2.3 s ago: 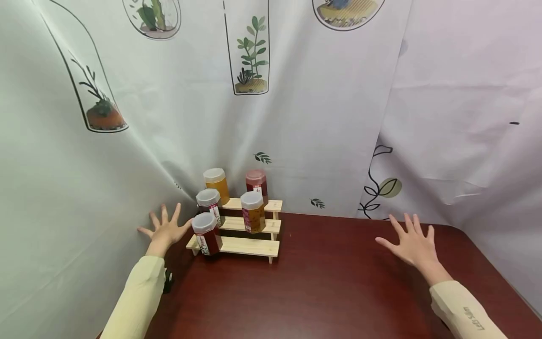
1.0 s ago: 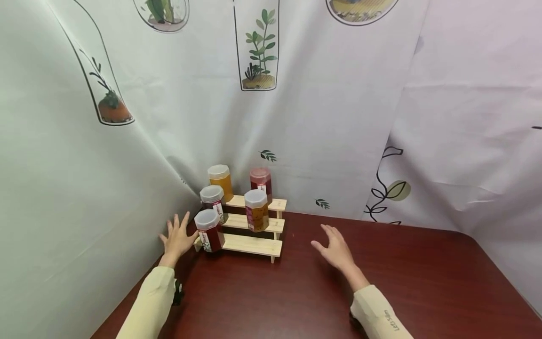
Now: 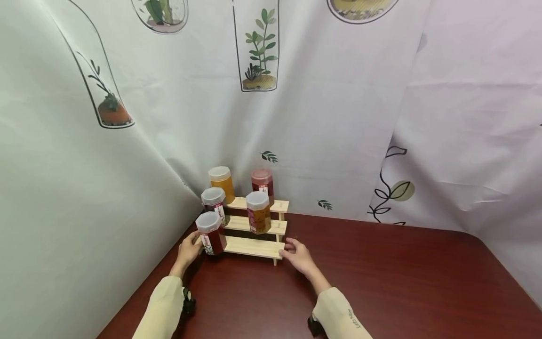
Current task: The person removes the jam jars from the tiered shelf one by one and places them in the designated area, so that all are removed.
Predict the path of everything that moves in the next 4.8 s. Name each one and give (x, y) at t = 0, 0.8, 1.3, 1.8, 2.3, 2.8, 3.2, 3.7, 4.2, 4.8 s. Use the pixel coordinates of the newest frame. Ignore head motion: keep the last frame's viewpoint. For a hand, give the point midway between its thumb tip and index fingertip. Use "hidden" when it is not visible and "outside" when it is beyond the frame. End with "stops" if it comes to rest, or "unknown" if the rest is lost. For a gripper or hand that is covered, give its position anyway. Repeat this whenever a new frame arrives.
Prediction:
three-tier wooden shelf: (243, 227) (243, 228) (248, 232) (256, 236) (264, 240) stops
yellow jam jar: (222, 184) (223, 185) (226, 187) (234, 191) (240, 193) stops
red jam jar with pink lid: (263, 185) (264, 185) (268, 187) (277, 190) (284, 192) (289, 194) stops
amber jam jar with magenta label: (258, 213) (261, 213) (266, 217) (275, 221) (281, 224) (287, 225) (287, 219) stops
dark brown jam jar: (215, 205) (216, 207) (221, 210) (228, 215) (234, 219) stops
left hand: (196, 238) (195, 241) (200, 247) (208, 254) (215, 258) (218, 260) stops
right hand: (280, 248) (279, 253) (286, 257) (297, 264) (306, 269) (311, 272) (310, 273) (312, 259) (318, 221) (289, 183)

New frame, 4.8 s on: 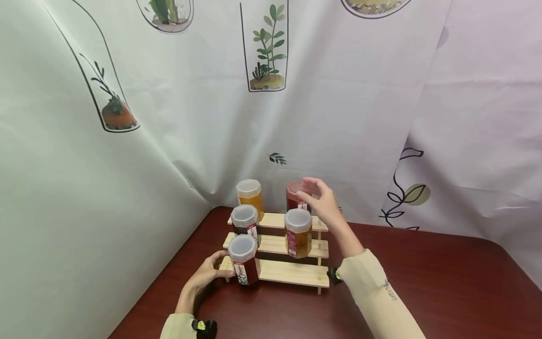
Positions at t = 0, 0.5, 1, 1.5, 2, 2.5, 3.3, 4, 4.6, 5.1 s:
yellow jam jar: (251, 198) (251, 198) (250, 196) (250, 197) (251, 196) (258, 188) (280, 151) (360, 177) (398, 217) (417, 233)
right hand: (298, 187) (258, 176) (246, 186) (245, 188) (246, 190) (253, 177) (277, 137) (361, 162) (402, 205) (423, 223)

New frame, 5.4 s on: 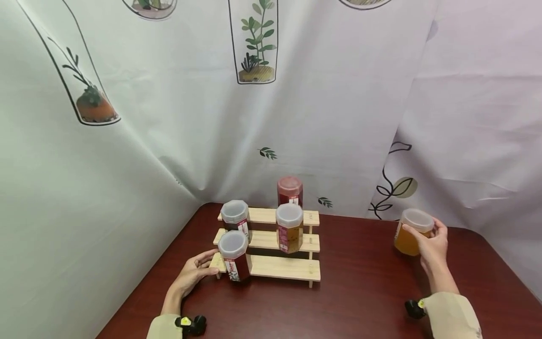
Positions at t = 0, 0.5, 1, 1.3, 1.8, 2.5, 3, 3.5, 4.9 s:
red jam jar with pink lid: (290, 193) (290, 193) (290, 193) (290, 193) (290, 193) (290, 193) (290, 193) (290, 192) (319, 196)
right hand: (420, 222) (427, 227) (431, 226) (435, 216) (398, 197) (322, 187) (297, 185) (291, 183) (322, 182)

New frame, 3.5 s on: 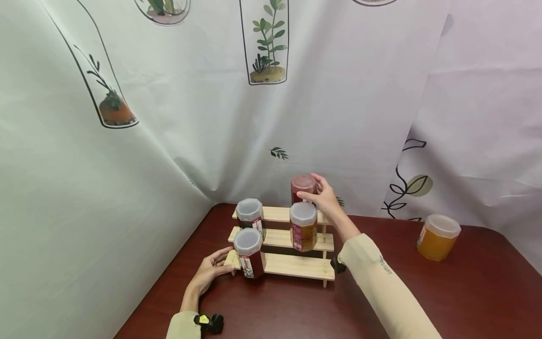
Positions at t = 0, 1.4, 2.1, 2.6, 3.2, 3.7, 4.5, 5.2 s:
red jam jar with pink lid: (303, 191) (333, 195) (377, 214) (385, 227) (380, 231) (380, 232) (385, 231) (385, 231)
right hand: (303, 183) (335, 181) (380, 200) (390, 213) (383, 221) (385, 221) (350, 200) (302, 214)

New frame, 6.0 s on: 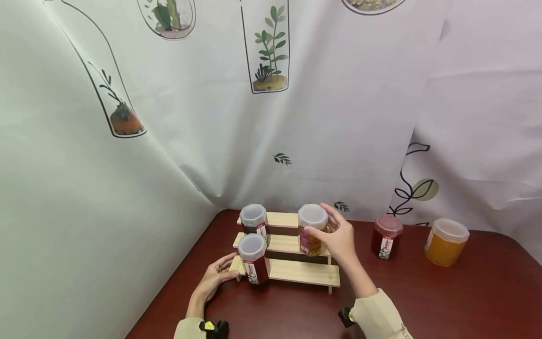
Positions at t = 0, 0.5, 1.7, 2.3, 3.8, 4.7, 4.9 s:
amber jam jar with magenta label: (313, 230) (347, 233) (459, 259) (461, 270) stops
right hand: (311, 217) (351, 218) (470, 246) (470, 258) (443, 227) (284, 209) (266, 212)

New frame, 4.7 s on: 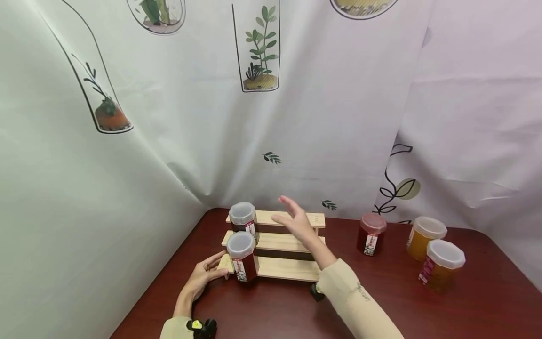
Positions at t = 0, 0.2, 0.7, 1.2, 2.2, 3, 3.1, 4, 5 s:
dark brown jam jar: (244, 222) (244, 222) (243, 222) (244, 222) (281, 209) (365, 235) (371, 240) (381, 265) (382, 265)
right hand: (273, 207) (255, 210) (240, 210) (235, 214) (279, 197) (368, 222) (374, 227) (383, 254) (384, 252)

